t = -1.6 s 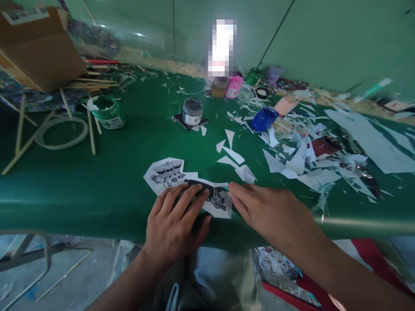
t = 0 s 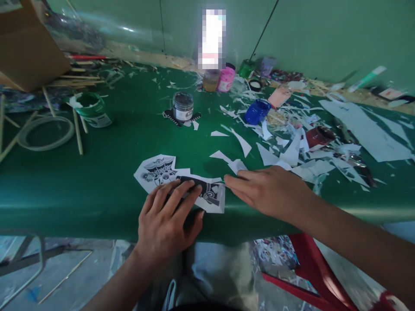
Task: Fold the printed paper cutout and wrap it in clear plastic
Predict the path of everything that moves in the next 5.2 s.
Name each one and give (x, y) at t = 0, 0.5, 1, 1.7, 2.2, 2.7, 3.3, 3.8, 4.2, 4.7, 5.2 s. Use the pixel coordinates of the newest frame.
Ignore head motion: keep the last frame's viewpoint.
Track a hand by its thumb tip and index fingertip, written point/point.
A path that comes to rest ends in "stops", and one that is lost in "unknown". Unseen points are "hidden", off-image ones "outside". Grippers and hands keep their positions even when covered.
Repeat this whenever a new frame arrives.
black-and-white printed paper cutout: (180, 181) (180, 181) (180, 181) (201, 201) (207, 211) (207, 210) (208, 210) (210, 212) (211, 211) (211, 212) (214, 217)
green craft knife: (224, 181) (231, 181) (236, 182) (231, 175) (214, 177) (212, 176) (215, 176) (218, 177) (222, 176) (229, 178) (254, 183)
left hand: (198, 208)/(202, 188) (198, 208)/(202, 188) (198, 206)/(201, 187) (202, 196)/(214, 187) (208, 207)/(214, 188) (206, 208)/(212, 188) (206, 208)/(213, 189) (205, 208)/(212, 190) (208, 208)/(212, 186) (208, 206)/(212, 186) (212, 204)/(215, 184)
right hand: (239, 182)/(230, 184) (241, 185)/(238, 186) (246, 186)/(244, 187) (235, 181)/(229, 175) (221, 179)/(213, 175) (220, 179)/(212, 173) (225, 180)/(215, 174) (228, 182)/(219, 175) (231, 183)/(222, 176) (242, 184)/(229, 176) (266, 189)/(252, 182)

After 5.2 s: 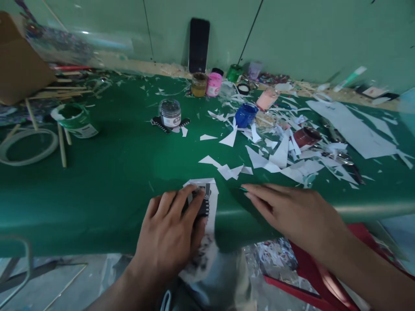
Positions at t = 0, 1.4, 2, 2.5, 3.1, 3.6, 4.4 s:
black-and-white printed paper cutout: (204, 226) (213, 209) (215, 210) (224, 244) (215, 248) (214, 247) (224, 213)
green craft knife: (244, 188) hidden hidden (220, 181) (213, 191) (213, 190) (215, 194)
left hand: (201, 214)/(204, 192) (203, 216)/(205, 197) (203, 216)/(205, 195) (197, 216)/(204, 198) (188, 218)/(204, 196) (189, 217)/(203, 196) (204, 220)/(207, 201)
right hand: (254, 195)/(242, 188) (224, 201)/(208, 184) (226, 203)/(213, 186) (231, 191)/(218, 180) (225, 195)/(212, 190) (231, 199)/(213, 188) (237, 206)/(216, 188)

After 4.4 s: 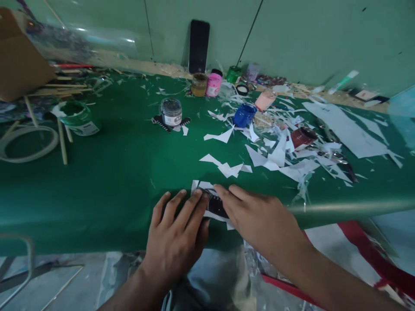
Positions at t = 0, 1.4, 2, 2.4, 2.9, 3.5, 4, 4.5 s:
black-and-white printed paper cutout: (226, 209) (229, 200) (231, 199) (232, 199) (233, 198) stops
green craft knife: (216, 191) hidden hidden hidden (223, 188) (228, 188) (234, 186) (239, 187)
right hand: (238, 203)/(217, 185) (240, 205)/(222, 189) (243, 199)/(222, 187) (242, 204)/(224, 190) (248, 191)/(224, 185) (251, 191)/(228, 184) (259, 191)/(235, 184) (261, 192)/(241, 184)

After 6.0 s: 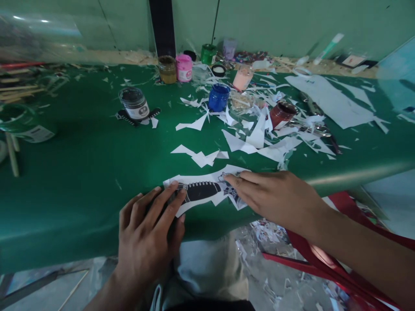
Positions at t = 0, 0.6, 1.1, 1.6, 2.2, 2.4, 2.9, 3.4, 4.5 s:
black-and-white printed paper cutout: (210, 189) (198, 185) (181, 181) (157, 146) (148, 128) (155, 136) (156, 139) (160, 126) (150, 117)
green craft knife: (225, 179) (212, 181) (201, 155) (176, 114) (156, 105) (152, 97) (156, 91) (164, 89) (164, 92)
left hand: (177, 213)/(185, 193) (151, 192)/(160, 180) (118, 138)/(128, 149) (111, 82)/(113, 102) (135, 100)/(136, 112) (144, 108)/(142, 119) (133, 93)/(140, 109) (145, 110)/(150, 106) (140, 102)/(141, 113)
right hand: (250, 186)/(224, 178) (200, 189)/(202, 176) (186, 161)/(196, 174) (160, 133)/(190, 128) (140, 113)/(167, 120) (136, 98)/(165, 118) (144, 97)/(165, 119) (149, 92)/(160, 111) (141, 99)/(155, 115)

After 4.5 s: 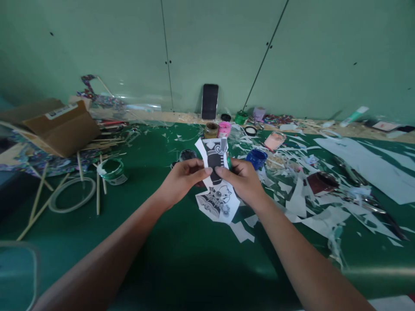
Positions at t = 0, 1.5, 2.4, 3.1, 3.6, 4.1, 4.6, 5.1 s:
black-and-white printed paper cutout: (217, 181) (206, 242) (209, 240) (210, 241) (209, 250) (209, 253) stops
green craft knife: (230, 163) (234, 240) hidden hidden (235, 242) (237, 249) (227, 244) (222, 242)
left hand: (214, 171)/(209, 176) (199, 265)/(205, 243) (200, 263)/(209, 243) (199, 263)/(210, 242) (202, 264)/(205, 255) (198, 274)/(214, 259) (195, 275)/(213, 260) (200, 273)/(213, 253)
right hand: (214, 169)/(217, 176) (232, 254)/(235, 258) (233, 256)/(235, 265) (240, 259)/(241, 268) (235, 250)/(236, 244) (232, 251)/(240, 252) (229, 247)/(236, 245) (224, 248)/(237, 255)

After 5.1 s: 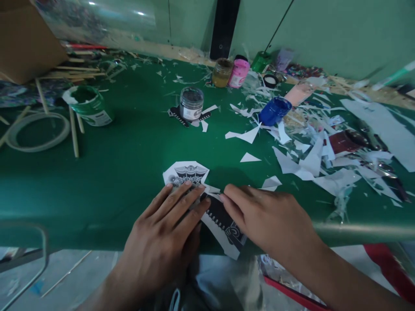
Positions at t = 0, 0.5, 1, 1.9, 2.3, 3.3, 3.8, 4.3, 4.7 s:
green craft knife: (222, 193) (219, 193) (218, 192) (221, 197) (226, 200) (239, 210) (239, 189) (235, 190) (221, 193)
left hand: (196, 220)/(212, 202) (196, 223)/(211, 203) (195, 221)/(211, 202) (195, 221)/(211, 203) (195, 221)/(211, 203) (194, 220)/(212, 202) (192, 220)/(211, 207) (196, 217)/(204, 211) (205, 226)/(214, 206)
right hand: (224, 197)/(236, 205) (224, 198)/(236, 207) (224, 195)/(233, 201) (233, 202)/(237, 210) (236, 206)/(242, 218) (254, 217)/(256, 231) (229, 195)/(238, 187) (237, 198)/(244, 206) (229, 203)/(230, 208)

